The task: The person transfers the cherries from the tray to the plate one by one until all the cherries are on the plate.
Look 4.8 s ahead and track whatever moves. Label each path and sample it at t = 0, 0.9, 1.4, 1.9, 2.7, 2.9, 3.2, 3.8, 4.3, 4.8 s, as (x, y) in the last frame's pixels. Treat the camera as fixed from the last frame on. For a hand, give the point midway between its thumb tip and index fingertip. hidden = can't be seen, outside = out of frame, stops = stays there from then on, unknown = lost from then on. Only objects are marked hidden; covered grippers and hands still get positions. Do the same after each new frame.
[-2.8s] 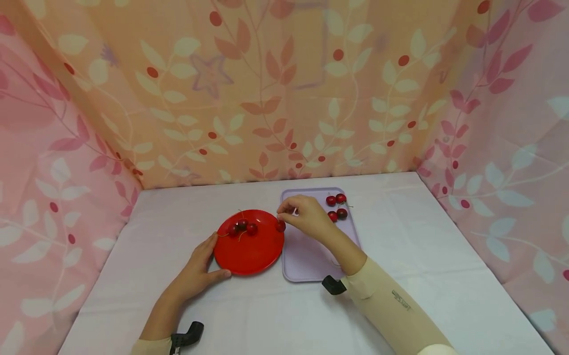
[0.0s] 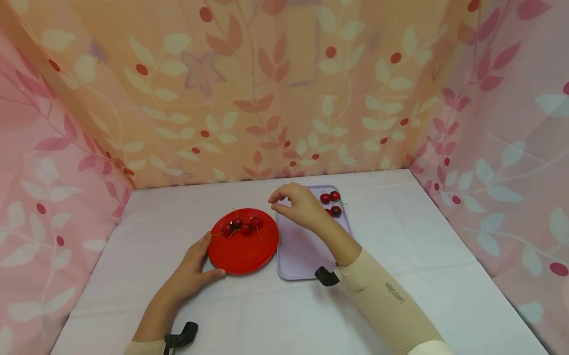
red cherry: hidden (340, 261) (340, 261) (340, 261) (340, 261) (340, 261) (337, 257) (336, 253) stops
right hand: (270, 205) (300, 233) (320, 247) (324, 251) (324, 260) (324, 261) (324, 261) (329, 250) (339, 245) (341, 245)

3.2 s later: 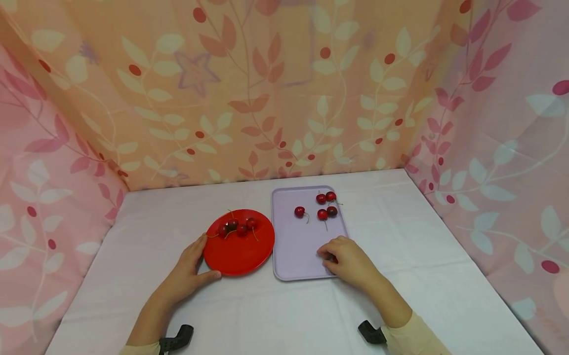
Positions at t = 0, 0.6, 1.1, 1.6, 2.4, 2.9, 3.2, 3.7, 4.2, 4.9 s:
red cherry: (333, 257) (332, 253) (331, 249) (333, 249) (316, 250) (301, 243) (290, 236) (272, 230) (262, 228) (257, 231)
right hand: (321, 261) (325, 250) (335, 245) (337, 245) (328, 244) (313, 235) (301, 228) (282, 221) (271, 219) (265, 224)

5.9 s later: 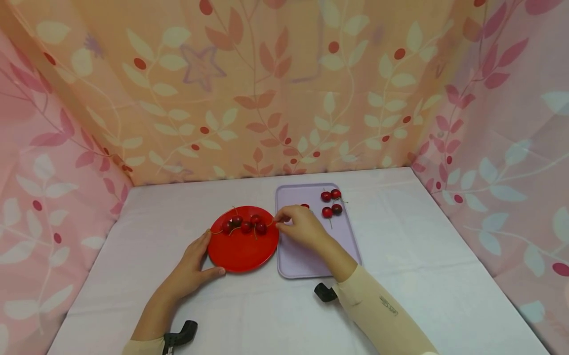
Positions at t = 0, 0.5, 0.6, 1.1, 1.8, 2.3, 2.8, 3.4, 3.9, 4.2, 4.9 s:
red cherry: (305, 207) (305, 207) (305, 207) (305, 207) (305, 207) (305, 207) (304, 210) (305, 213) (304, 214) (302, 212) (293, 213)
right hand: (275, 224) (282, 225) (282, 226) (291, 221) (306, 214) (312, 216) (310, 219) (312, 218) (310, 215) (307, 214) (299, 211)

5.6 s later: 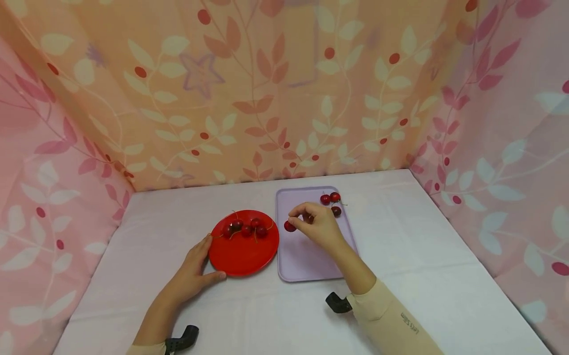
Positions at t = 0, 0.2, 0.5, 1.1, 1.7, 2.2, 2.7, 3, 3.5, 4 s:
red cherry: (290, 226) (286, 228) (281, 232) (267, 235) (255, 235) stops
right hand: (288, 217) (285, 221) (279, 226) (266, 231) (250, 232) (243, 236) (247, 230) (251, 227) (268, 222) (293, 216)

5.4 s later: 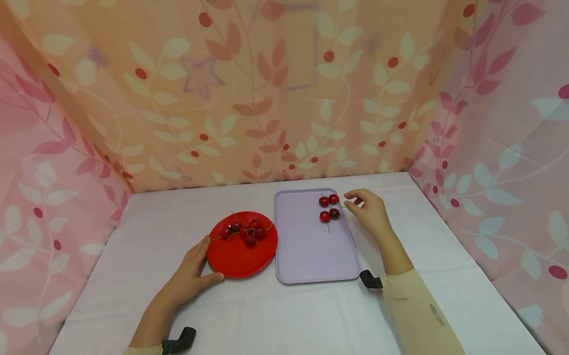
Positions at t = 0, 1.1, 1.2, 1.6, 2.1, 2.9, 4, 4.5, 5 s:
red cherry: (333, 199) (333, 199) (333, 200) (335, 204) (337, 202) (322, 201) (271, 214) (251, 222) (225, 234)
right hand: (346, 200) (342, 209) (343, 209) (347, 206) (352, 202) (335, 203) (284, 206) (257, 213) (231, 225)

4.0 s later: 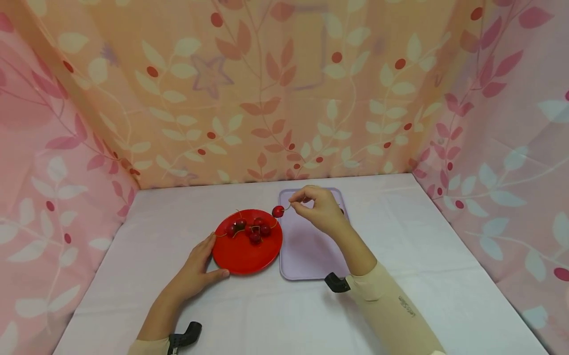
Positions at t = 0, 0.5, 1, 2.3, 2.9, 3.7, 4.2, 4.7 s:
red cherry: (278, 211) (258, 219) (232, 231) (229, 244) stops
right hand: (290, 204) (263, 210) (237, 222) (230, 235) (234, 233) (278, 230) (302, 229) (320, 217)

